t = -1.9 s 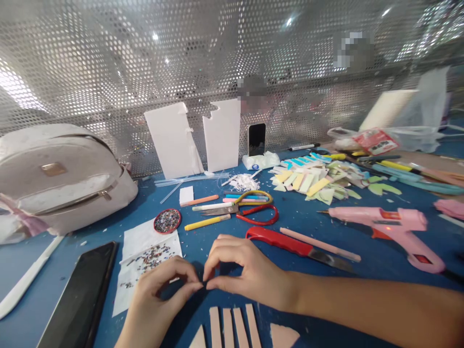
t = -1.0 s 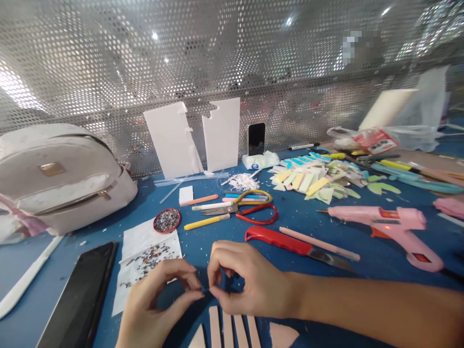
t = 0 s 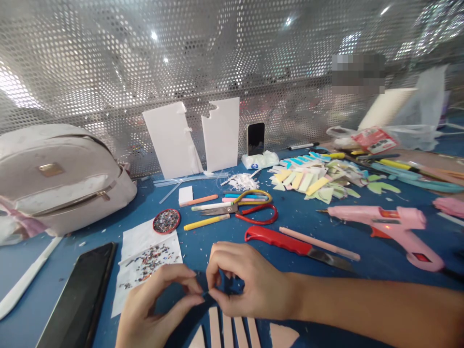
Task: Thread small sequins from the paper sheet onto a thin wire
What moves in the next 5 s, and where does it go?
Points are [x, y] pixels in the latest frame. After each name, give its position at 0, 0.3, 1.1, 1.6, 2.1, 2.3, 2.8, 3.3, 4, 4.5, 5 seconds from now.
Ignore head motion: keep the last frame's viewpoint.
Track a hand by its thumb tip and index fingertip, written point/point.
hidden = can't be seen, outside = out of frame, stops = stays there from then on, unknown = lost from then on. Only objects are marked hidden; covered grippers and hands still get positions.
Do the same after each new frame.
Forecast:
thin wire: [207, 293] [211, 260] [218, 237] [219, 232] [219, 239] [211, 258] [210, 274] [210, 277] [210, 277] [210, 278] [210, 283]
left hand: [196, 291]/[194, 282] [197, 281]/[206, 285] [227, 289]/[236, 299] [242, 284]/[254, 296] [217, 264]/[218, 267] [201, 263]/[197, 267] [203, 274]/[197, 266] [203, 277]/[197, 268] [202, 276]/[198, 271] [203, 276]/[198, 275] [205, 280]/[205, 285]
right hand: [215, 289]/[214, 291] [215, 251]/[219, 253] [221, 230]/[221, 234] [221, 226]/[223, 229] [221, 232]/[223, 235] [216, 254]/[219, 256] [219, 274]/[220, 269] [220, 278]/[220, 274] [220, 278]/[220, 275] [220, 279]/[220, 275] [219, 283]/[217, 280]

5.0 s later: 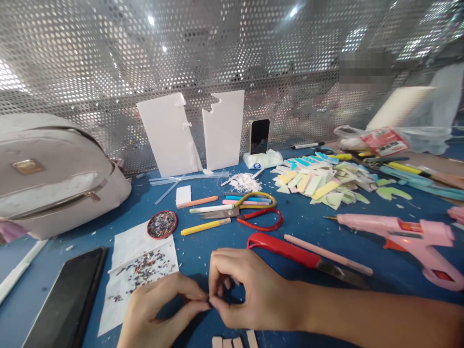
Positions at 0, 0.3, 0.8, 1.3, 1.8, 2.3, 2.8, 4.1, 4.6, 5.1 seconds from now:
thin wire: [209, 301] [206, 298] [214, 266] [205, 294] [206, 281] [210, 276] [208, 282] [208, 288] [206, 300] [210, 301]
left hand: [203, 296]/[203, 303] [202, 293]/[191, 302] [205, 299]/[198, 309] [199, 289]/[196, 296] [201, 290]/[197, 305] [195, 279]/[206, 279] [197, 282]/[202, 285] [200, 286]/[209, 295] [193, 294]/[198, 319] [196, 311]/[202, 339]
right hand: [219, 300]/[217, 299] [210, 297]/[202, 298] [218, 261]/[219, 263] [206, 298]/[204, 295] [210, 273]/[213, 279] [217, 272]/[218, 276] [214, 277]/[217, 283] [213, 284]/[220, 291] [205, 308]/[208, 297] [212, 299]/[217, 301]

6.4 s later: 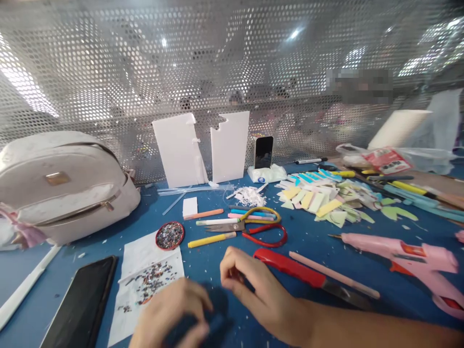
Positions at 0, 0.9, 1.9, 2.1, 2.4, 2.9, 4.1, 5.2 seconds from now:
thin wire: [220, 284] [223, 271] [221, 275] stops
right hand: [223, 280]/[226, 290] [229, 264]/[230, 274] [234, 272]/[236, 274] stops

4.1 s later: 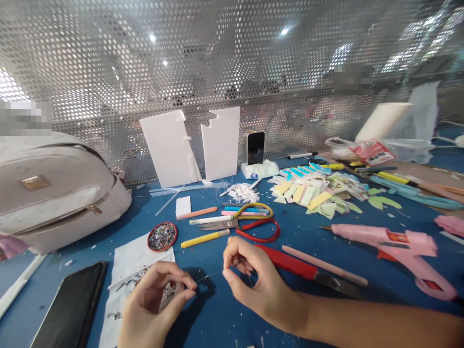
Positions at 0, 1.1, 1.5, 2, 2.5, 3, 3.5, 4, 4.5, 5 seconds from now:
thin wire: [212, 275] [213, 274] [213, 274] [212, 275] [211, 285] [211, 300] [209, 312] [211, 296] [206, 306] [201, 295]
left hand: [188, 284]/[181, 277] [193, 285]/[182, 273] [195, 284]/[184, 278] [191, 283]/[182, 276] [187, 282]/[182, 276] [198, 297]/[200, 293] [205, 302]/[202, 296] [213, 333]/[219, 342] [204, 326]/[214, 344] [134, 262]/[138, 265]
right hand: [227, 269]/[229, 274] [228, 270]/[230, 273] [227, 270]/[229, 272] [227, 273]/[229, 274] [228, 285]/[229, 287] [221, 297]/[220, 300] [213, 305]/[211, 311] [221, 294]/[216, 300] [207, 304]/[208, 306] [208, 283]/[213, 291]

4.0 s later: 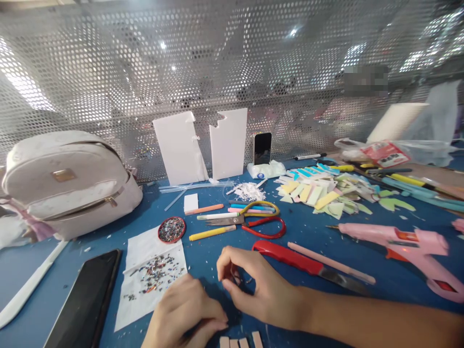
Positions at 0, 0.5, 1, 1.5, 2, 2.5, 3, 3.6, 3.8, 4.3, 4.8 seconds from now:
thin wire: [219, 282] [214, 291] [209, 280] [208, 282] [208, 282] [209, 280] [210, 277] stops
left hand: [220, 316]/[227, 323] [212, 309]/[222, 324] [147, 251]/[150, 254] [144, 257]/[153, 260] [150, 254]/[156, 256] [157, 253]/[163, 257] [166, 251]/[171, 253] [175, 261]/[181, 270] [175, 263]/[178, 272] [169, 271]/[176, 281] [170, 275]/[177, 282]
right hand: [228, 281]/[224, 286] [215, 289]/[216, 292] [216, 270]/[221, 278] [217, 271]/[221, 278] [218, 271]/[220, 278] [218, 270]/[220, 278] [219, 268]/[223, 276] [223, 260]/[224, 269] stops

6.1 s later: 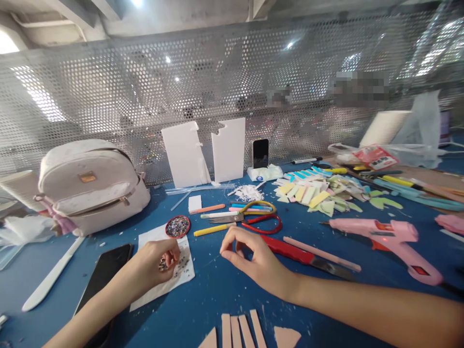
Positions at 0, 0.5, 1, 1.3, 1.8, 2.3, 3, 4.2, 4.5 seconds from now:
thin wire: [213, 258] [214, 258] [217, 264] stops
small sequin: hidden [185, 257] [205, 282] [205, 284] [206, 283] [207, 280] [206, 285] [203, 281] [202, 281]
left hand: [166, 266]/[176, 265] [182, 256]/[182, 259] [199, 277]/[201, 280] [196, 278]/[200, 281] [199, 277]/[200, 278] [200, 277]/[204, 281] [201, 279]/[200, 278] [196, 275]/[197, 275] [194, 277]/[195, 276]

